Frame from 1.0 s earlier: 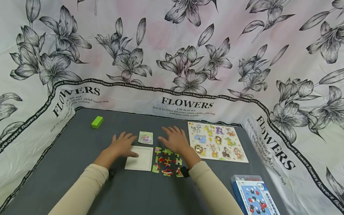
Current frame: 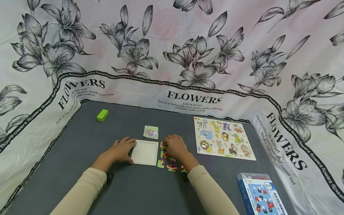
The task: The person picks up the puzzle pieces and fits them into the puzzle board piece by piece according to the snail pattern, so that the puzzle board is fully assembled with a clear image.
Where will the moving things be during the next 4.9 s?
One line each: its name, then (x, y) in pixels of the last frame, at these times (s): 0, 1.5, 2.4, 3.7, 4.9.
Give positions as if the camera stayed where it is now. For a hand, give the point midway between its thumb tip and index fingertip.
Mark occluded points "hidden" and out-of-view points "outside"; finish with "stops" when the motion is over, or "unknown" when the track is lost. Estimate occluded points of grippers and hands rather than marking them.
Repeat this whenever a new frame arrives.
green and pink corner puzzle piece: (162, 145) (143, 146) (139, 145) stops
green edge puzzle piece: (173, 148) (173, 148) (173, 148) (172, 147) (147, 146)
right hand: (166, 145) (147, 146) (148, 144) (174, 147) (149, 147)

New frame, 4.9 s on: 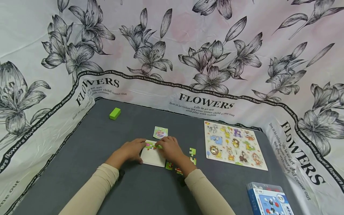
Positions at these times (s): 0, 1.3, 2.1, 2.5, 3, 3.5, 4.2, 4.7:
green corner puzzle piece: (192, 152) (192, 152) (192, 151) (192, 150) (193, 151) (188, 149) (166, 146) (163, 147)
right hand: (159, 147) (159, 147) (185, 147) (193, 148) (195, 150) (190, 148) (167, 147) (166, 148)

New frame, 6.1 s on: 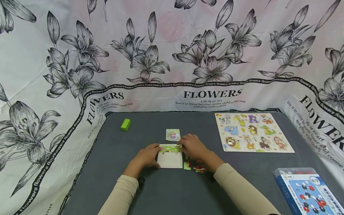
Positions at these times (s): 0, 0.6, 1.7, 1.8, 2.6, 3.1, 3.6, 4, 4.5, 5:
green and red edge puzzle piece: hidden (189, 156) (170, 156) (168, 155) (162, 155) stops
right hand: (181, 146) (190, 154) (172, 155) (171, 156) (166, 155) (166, 155) (166, 155) (166, 155) (171, 153) (193, 152)

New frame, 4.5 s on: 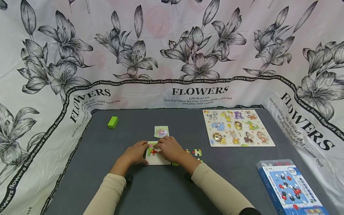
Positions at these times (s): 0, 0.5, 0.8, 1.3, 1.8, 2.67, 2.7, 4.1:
red and yellow center puzzle piece: (188, 152) (187, 152) (187, 152) (187, 153) (186, 153) (159, 152) stops
right hand: (159, 150) (181, 148) (187, 152) (187, 154) (187, 154) (162, 151) stops

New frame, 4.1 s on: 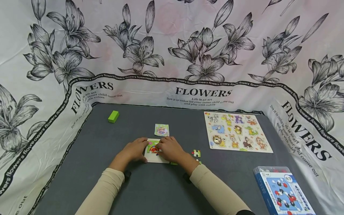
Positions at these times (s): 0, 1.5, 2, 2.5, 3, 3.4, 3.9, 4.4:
green and cream edge puzzle piece: hidden (196, 153) (196, 152) (190, 150) (168, 151) (164, 150) stops
right hand: (160, 149) (196, 151) (197, 152) (191, 150) (170, 151) (166, 152) stops

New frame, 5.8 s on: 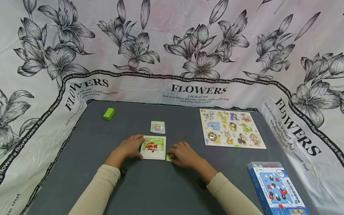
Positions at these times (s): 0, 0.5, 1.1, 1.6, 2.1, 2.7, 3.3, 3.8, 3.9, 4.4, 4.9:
green corner puzzle piece with red tip: (169, 157) (167, 156) (152, 155) (148, 153) stops
red, purple and cream edge puzzle piece: (181, 161) (181, 161) (181, 161) (181, 161) (181, 161) (181, 161) (181, 161) (181, 160) (181, 160) (181, 160) (171, 156)
right hand: (172, 157) (169, 156) (156, 155) (152, 153) (150, 154) (152, 154) (175, 152) (182, 159) (183, 160) (183, 160) (173, 156)

